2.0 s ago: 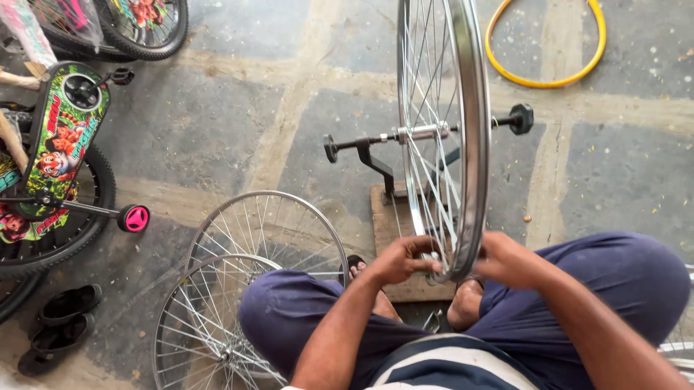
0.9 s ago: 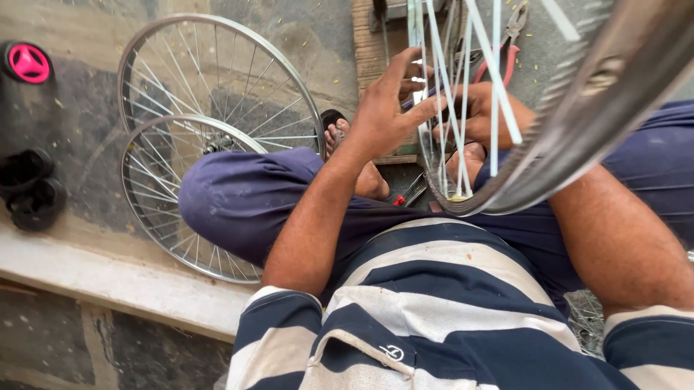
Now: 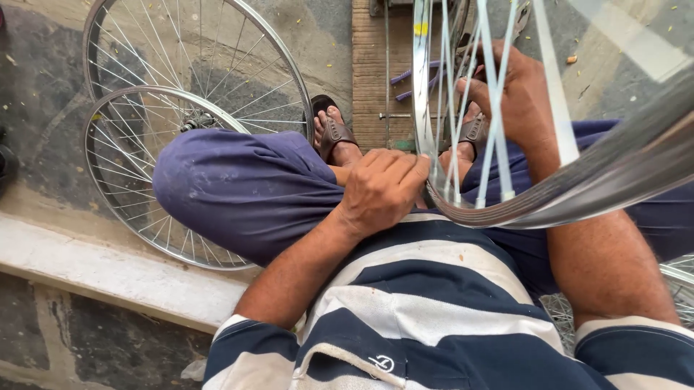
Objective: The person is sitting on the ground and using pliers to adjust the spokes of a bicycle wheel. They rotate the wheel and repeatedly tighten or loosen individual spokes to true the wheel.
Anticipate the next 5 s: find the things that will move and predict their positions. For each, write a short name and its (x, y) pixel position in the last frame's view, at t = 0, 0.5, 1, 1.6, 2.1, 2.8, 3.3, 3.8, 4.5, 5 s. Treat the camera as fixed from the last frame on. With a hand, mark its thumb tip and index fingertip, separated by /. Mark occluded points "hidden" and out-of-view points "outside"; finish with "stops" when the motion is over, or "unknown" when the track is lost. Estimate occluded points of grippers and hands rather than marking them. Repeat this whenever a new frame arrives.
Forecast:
silver spoked bicycle wheel: (526, 97) (539, 69) (544, 70) (589, 33) (574, 32) (581, 23) (576, 46) (583, 38) (586, 28) (578, 26)
round metal spoke wrench: hidden (458, 101) hidden hidden (465, 110) (468, 99) (461, 98) (466, 90) (476, 81) (471, 95)
left hand: (423, 177)/(426, 158) (451, 48)/(440, 7) (500, 32)/outside (499, 42)/outside (495, 43)/(483, 34) (498, 48)/outside (503, 44)/outside (501, 47)/outside (491, 32)/outside (493, 40)/outside
right hand: (461, 81)/(470, 56) (458, 112)/(450, 81) (468, 86)/(474, 76) (453, 92)/(465, 49) (475, 129)/(475, 102) (468, 96)/(466, 82) (458, 107)/(462, 80) (445, 94)/(456, 74) (482, 78)/(473, 60) (484, 93)/(465, 75)

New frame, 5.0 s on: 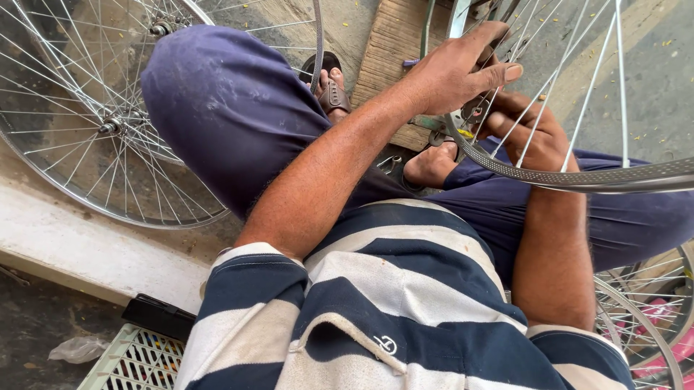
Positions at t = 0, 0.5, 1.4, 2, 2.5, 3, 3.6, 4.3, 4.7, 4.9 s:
silver spoked bicycle wheel: (575, 87) (575, 88) (582, 87) (583, 93) (575, 93) (576, 86) (591, 77) (591, 89) (586, 91) (586, 94)
round metal spoke wrench: (479, 114) (485, 135) (514, 154) (471, 116) (475, 106) (467, 108) (483, 137) (483, 72) (478, 109) (479, 114)
left hand: (516, 73)/(504, 28) (533, 84)/(519, 37) (556, 87)/(526, 76) (504, 74)/(494, 55) (497, 66)/(483, 58) (472, 119)/(478, 92) (489, 145)/(499, 122) (488, 92)/(495, 69) (481, 129)/(489, 102) (480, 136)/(493, 109)
right hand: (493, 115)/(478, 96) (509, 137)/(487, 115) (533, 155)/(516, 120) (467, 113)/(467, 90) (476, 111)/(479, 89) (472, 132)/(481, 107) (495, 169)/(493, 163) (527, 172)/(542, 164) (485, 161)/(498, 152) (489, 163)/(502, 155)

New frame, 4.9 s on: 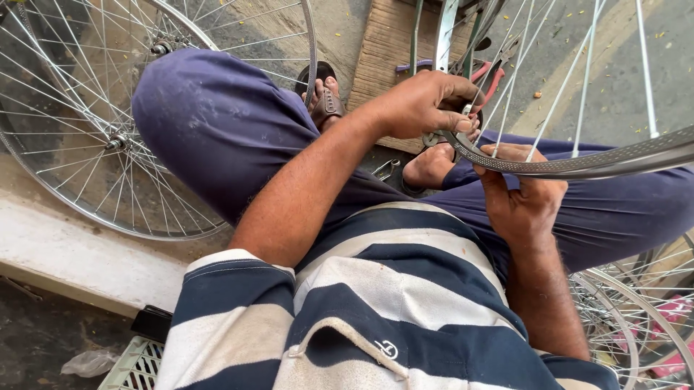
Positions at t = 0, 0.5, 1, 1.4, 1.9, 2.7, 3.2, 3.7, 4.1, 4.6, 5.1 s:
silver spoked bicycle wheel: (564, 81) (587, 47) (603, 36) (571, 48) (552, 68) (557, 42) outside outside outside outside (497, 87)
round metal spoke wrench: (466, 110) (482, 135) (487, 156) (454, 132) (471, 74) (446, 94) (443, 87) (439, 80) (437, 84) (435, 89) (432, 95)
left hand: (469, 132)/(481, 105) (480, 147)/(483, 132) (482, 161)/(511, 139) (458, 144)/(475, 125) (472, 83)/(462, 75) (453, 109)/(459, 84) (426, 112)/(421, 78) (443, 84)/(442, 70) (451, 79)/(443, 68) (441, 79)/(443, 60) (449, 73)/(445, 61)
right hand: (478, 157)/(489, 148) (511, 166)/(522, 160) (514, 182)/(526, 169) (491, 151)/(490, 127) (468, 85)/(471, 72) (461, 113)/(461, 95) (418, 121)/(418, 100) (432, 114)/(435, 94) (422, 120)/(437, 92) (433, 112)/(436, 82) (426, 109)/(438, 84)

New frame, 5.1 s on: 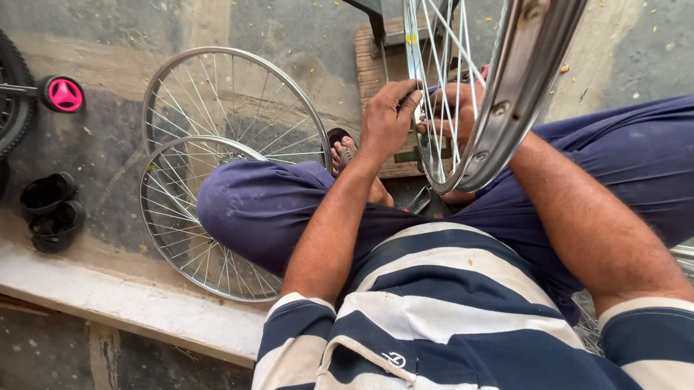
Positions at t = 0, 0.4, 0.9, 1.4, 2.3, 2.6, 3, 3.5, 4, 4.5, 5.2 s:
silver spoked bicycle wheel: (477, 81) (492, 88) (487, 105) (495, 112) (522, 51) (524, 49) (518, 38) (525, 23) (508, 30) (491, 41) (499, 39)
round metal spoke wrench: (421, 112) (422, 116) (421, 111) (427, 110) (439, 110) (431, 121) (428, 129) (434, 126) (440, 121) (449, 130) (443, 126)
left hand: (420, 91)/(417, 80) (419, 94)/(417, 84) (447, 200)/(439, 168) (418, 197)/(415, 179) (432, 63)/(413, 31) (438, 69)/(428, 41) (443, 71)/(429, 47) (425, 58)/(434, 48) (447, 77)/(439, 51) (442, 84)/(436, 67) (448, 87)/(440, 81)
right hand: (418, 128)/(424, 99) (413, 130)/(422, 106) (422, 120)/(425, 105) (445, 91)/(449, 79) (436, 98)/(431, 84) (434, 119)/(430, 103) (425, 143)/(433, 114) (436, 136)/(431, 108) (447, 127)/(437, 101) (464, 123)/(446, 113) (432, 140)/(440, 103)

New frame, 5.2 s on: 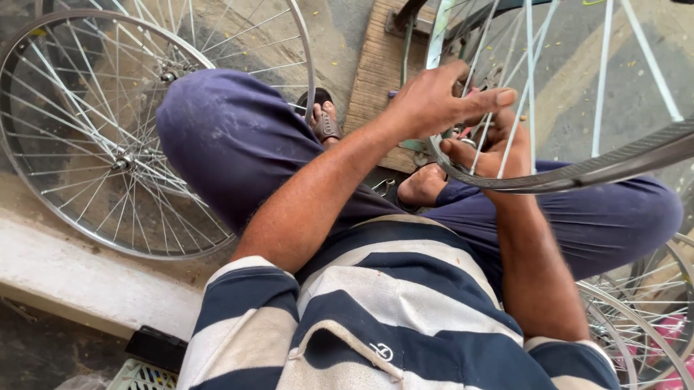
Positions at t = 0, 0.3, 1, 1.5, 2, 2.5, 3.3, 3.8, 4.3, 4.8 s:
silver spoked bicycle wheel: (553, 87) (548, 88) (556, 99) (552, 102) (554, 105) (557, 104) (550, 87) (561, 74) (541, 90) outside
round metal spoke wrench: (464, 141) (487, 167) (484, 133) (458, 132) (473, 146) (491, 164) (472, 154) (469, 164) (462, 121) (432, 130)
left hand: (505, 107)/(469, 100) (512, 107)/(474, 106) (492, 95)/(471, 63) (494, 96)/(473, 66) (501, 96)/(478, 65) (532, 101)/(503, 88) (514, 90)/(486, 78) (517, 109)/(488, 72) (458, 86)/(457, 80) (452, 109)/(451, 97)
right hand: (452, 150)/(466, 119) (507, 170)/(488, 132) (484, 136)/(483, 120) (458, 136)/(464, 125) (450, 130)/(461, 106) (516, 165)/(496, 137) (499, 152)/(477, 127) (471, 167)/(471, 141) (457, 134)/(462, 114) (440, 143)/(445, 118)

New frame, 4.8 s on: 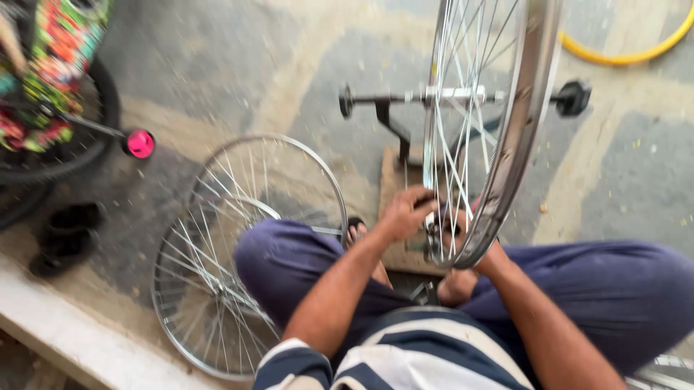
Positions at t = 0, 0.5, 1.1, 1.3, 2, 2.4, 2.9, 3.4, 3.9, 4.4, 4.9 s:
silver spoked bicycle wheel: (483, 114) (463, 89) (448, 105) (430, 155) (482, 203) (491, 220) (485, 208) (508, 195) (505, 184) (484, 184) (499, 180)
round metal spoke wrench: (433, 222) hidden hidden hidden hidden hidden hidden (443, 227) (454, 234) (465, 242) (452, 230)
left hand: (436, 203)/(436, 195) (436, 233)/(446, 217) (426, 234)/(432, 216) (409, 205)/(413, 190) (461, 288)/(445, 266) (426, 276)/(428, 261) (428, 256)/(427, 241) (455, 195)/(439, 174) (459, 190)/(446, 176) (463, 195)/(455, 201) (447, 179)/(440, 168)
right hand: (443, 231)/(441, 211) (446, 230)/(446, 218) (442, 229)/(440, 214) (437, 237)/(434, 218) (451, 210)/(458, 195) (449, 210)/(459, 199) (443, 228)/(443, 211) (440, 223)/(439, 216) (429, 216)/(440, 206) (472, 242)/(458, 222) (458, 228)/(450, 213)

